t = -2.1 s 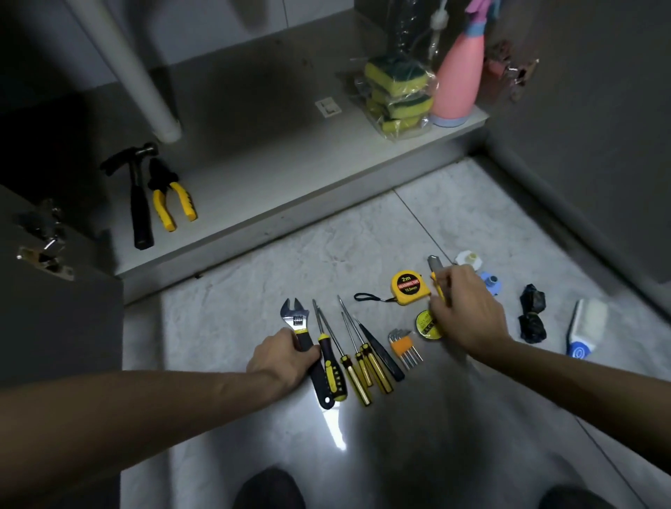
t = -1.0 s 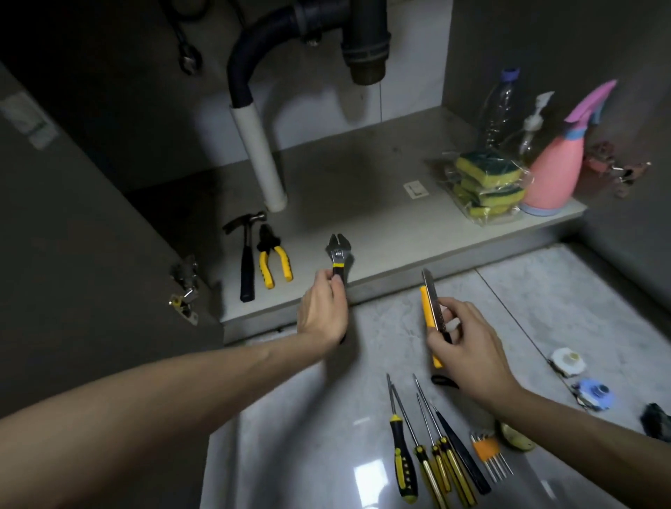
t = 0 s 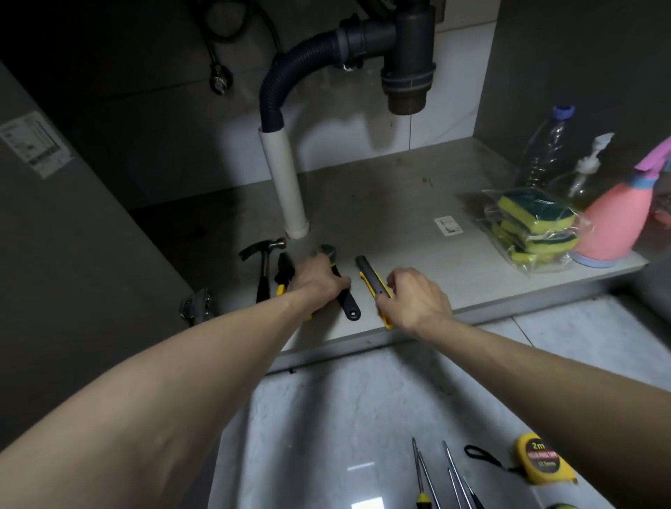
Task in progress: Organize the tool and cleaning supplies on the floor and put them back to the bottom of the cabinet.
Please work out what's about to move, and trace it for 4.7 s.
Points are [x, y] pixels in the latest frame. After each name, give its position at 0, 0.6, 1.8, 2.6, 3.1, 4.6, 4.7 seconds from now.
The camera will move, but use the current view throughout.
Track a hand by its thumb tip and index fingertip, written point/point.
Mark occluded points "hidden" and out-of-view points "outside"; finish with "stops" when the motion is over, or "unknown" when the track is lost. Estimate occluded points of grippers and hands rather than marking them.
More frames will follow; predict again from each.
adjustable wrench with black handle: [341, 285] [319, 286] [326, 306] stops
yellow and black utility knife: [374, 289] [363, 284] [343, 284] [343, 284] [343, 284] [334, 294] [333, 285]
large black and yellow grip screwdriver: [423, 500] [423, 500] [423, 500] outside [414, 423] [366, 286] [366, 286]
medium yellow striped screwdriver: outside outside outside outside outside [386, 285] [384, 289]
left hand: [349, 282]/[332, 284] [324, 281]/[313, 270] [419, 404]/[404, 412] outside [425, 416]/[409, 415] [340, 260]/[330, 264] [335, 268]/[322, 261]
right hand: [382, 295]/[391, 286] [361, 301]/[371, 291] [453, 368]/[456, 377] outside outside [378, 275]/[384, 271] [379, 276]/[383, 277]

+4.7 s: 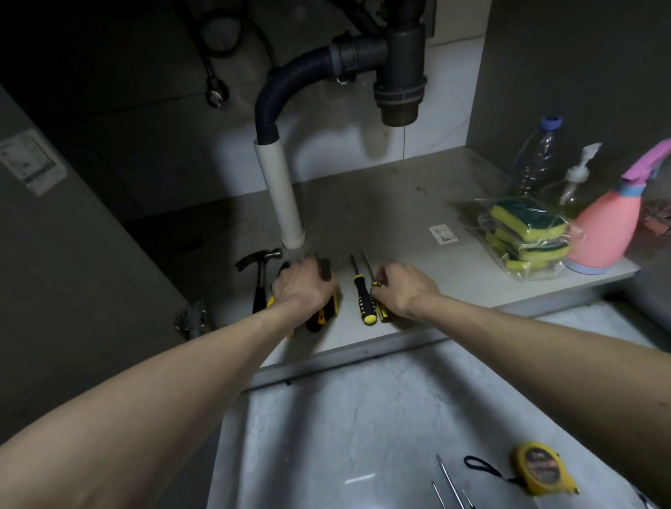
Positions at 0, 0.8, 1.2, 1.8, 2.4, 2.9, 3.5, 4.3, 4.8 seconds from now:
yellow and black utility knife: [329, 295] [330, 293] [333, 307] [342, 305] stops
large black and yellow grip screwdriver: [363, 295] [347, 293] [353, 297] stops
medium yellow striped screwdriver: [380, 298] [360, 291] [361, 295] stops
short yellow striped screwdriver: outside outside outside outside outside [436, 382] [421, 299] [378, 293] [378, 294]
long yellow striped screwdriver: outside outside outside outside outside outside [457, 402] [416, 286] [407, 288]
left hand: [331, 278]/[317, 271] [332, 281]/[321, 286] [328, 272]/[322, 277] [460, 503]/outside outside [435, 361]/[431, 365] [408, 277]/[408, 290] [376, 277]/[367, 268] [374, 259]/[362, 268]
right hand: [374, 286]/[379, 286] [339, 284]/[356, 286] [371, 286]/[369, 291] [498, 505]/outside outside outside [460, 425]/[473, 425] [414, 286]/[424, 293] [403, 287]/[413, 293]

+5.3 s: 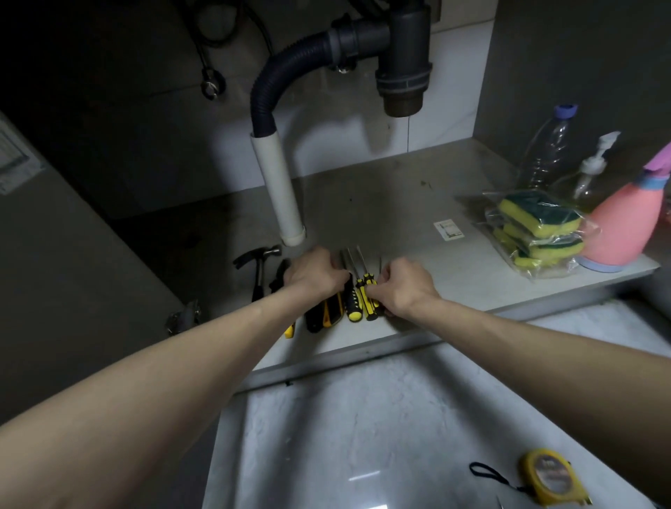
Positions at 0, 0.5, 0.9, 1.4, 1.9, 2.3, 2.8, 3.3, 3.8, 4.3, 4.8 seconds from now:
slim black tester screwdriver: outside outside outside outside outside outside outside outside outside [478, 377] [394, 243]
hex key set in orange holder: outside outside outside outside outside outside outside outside outside [565, 412] [438, 288]
left hand: [344, 272]/[333, 275] [346, 271]/[351, 269] [372, 293]/[369, 277] [381, 311]/[378, 283] [382, 309]/[378, 281] [440, 361]/[441, 357] outside outside outside/[457, 504] [457, 369]/[460, 361] [387, 247]/[383, 250]
right hand: [369, 288]/[382, 294] [382, 275]/[385, 282] [387, 291]/[388, 293] [386, 290]/[387, 292] [384, 286]/[390, 292] [459, 330]/[465, 349] outside outside outside [568, 424]/[572, 415] [443, 287]/[444, 283]

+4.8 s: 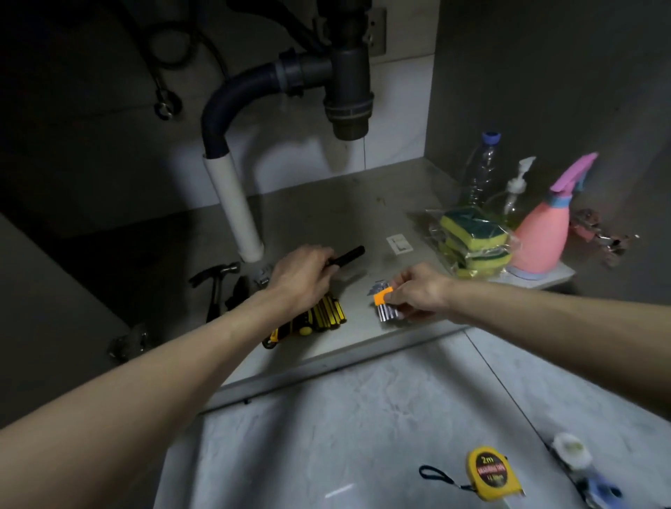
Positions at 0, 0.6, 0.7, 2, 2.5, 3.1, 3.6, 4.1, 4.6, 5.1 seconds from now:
slim black tester screwdriver: [343, 258] [346, 256] [355, 263] [377, 290] stops
hex key set in orange holder: [384, 299] [358, 307] stops
yellow tape measure: [493, 472] [493, 472] [493, 472] [493, 472] [493, 472] [497, 474] [478, 389] [356, 270] [355, 277] [348, 279]
tape roll with yellow-green label: outside outside outside outside outside outside [509, 474] [422, 301] [413, 292] [340, 245]
left hand: [336, 262]/[333, 265] [335, 251]/[339, 255] [344, 255]/[347, 264] [369, 318]/[369, 304] [389, 308]/[392, 304] [502, 488]/[519, 446] [480, 411]/[484, 369] [350, 282]/[359, 260] [348, 291]/[360, 261] [333, 288]/[316, 305]
right hand: [388, 298]/[389, 294] [362, 286]/[375, 261] [367, 277]/[369, 243] [376, 301]/[385, 298] [405, 300]/[414, 315] outside/[532, 503] [499, 487]/[506, 468] [408, 315]/[415, 293] [400, 302]/[407, 285] [334, 253]/[343, 240]

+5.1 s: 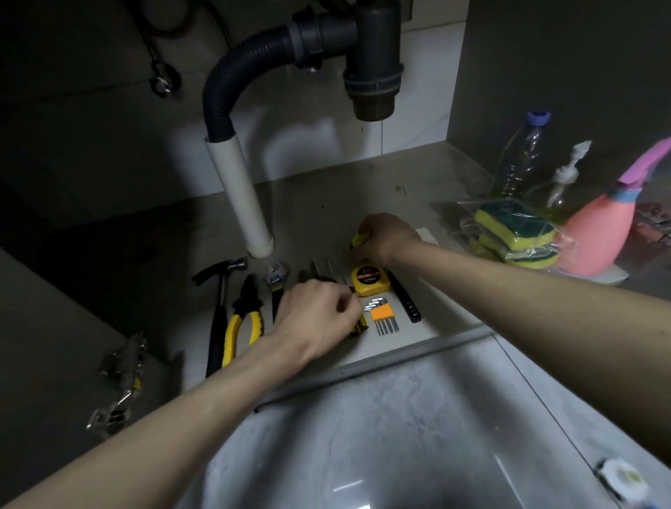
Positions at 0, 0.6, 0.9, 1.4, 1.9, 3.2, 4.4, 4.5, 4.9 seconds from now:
tape roll with yellow-green label: [360, 241] [359, 255] stops
small white round fitting: [625, 480] [625, 480] [625, 480] [628, 488] [526, 312] [424, 270] stops
small blue round fitting: outside outside outside outside [596, 375] [437, 291] stops
left hand: [356, 294]/[336, 314] [440, 393]/[440, 384] [544, 468]/[548, 447] [635, 497]/[644, 481] [533, 332]/[538, 302] [421, 277]/[419, 275] outside outside outside
right hand: [353, 251]/[362, 235] [449, 269]/[447, 290] [624, 411]/[618, 429] outside [566, 377]/[599, 384] [419, 294]/[442, 291] outside outside outside

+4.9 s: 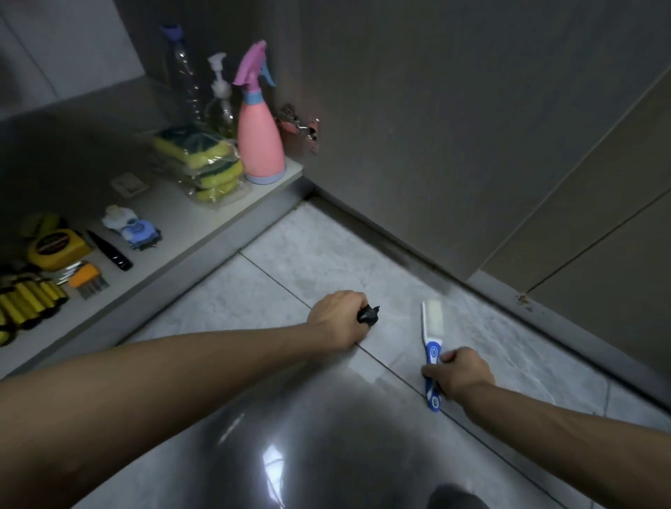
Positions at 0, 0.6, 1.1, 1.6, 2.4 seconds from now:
black plastic bundle: [367, 315] [199, 243] [58, 240] [71, 220] [150, 206]
blue and white scrub brush: [433, 352] [269, 252] [159, 201] [157, 200] [168, 197]
left hand: [361, 318]/[362, 315] [208, 250]/[214, 239] [79, 249]/[89, 232] [85, 232]/[100, 209] [148, 215]/[168, 199]
right hand: [421, 372]/[434, 371] [271, 275]/[279, 269] [180, 214]/[186, 208] [188, 229]/[186, 223] [227, 226]/[215, 224]

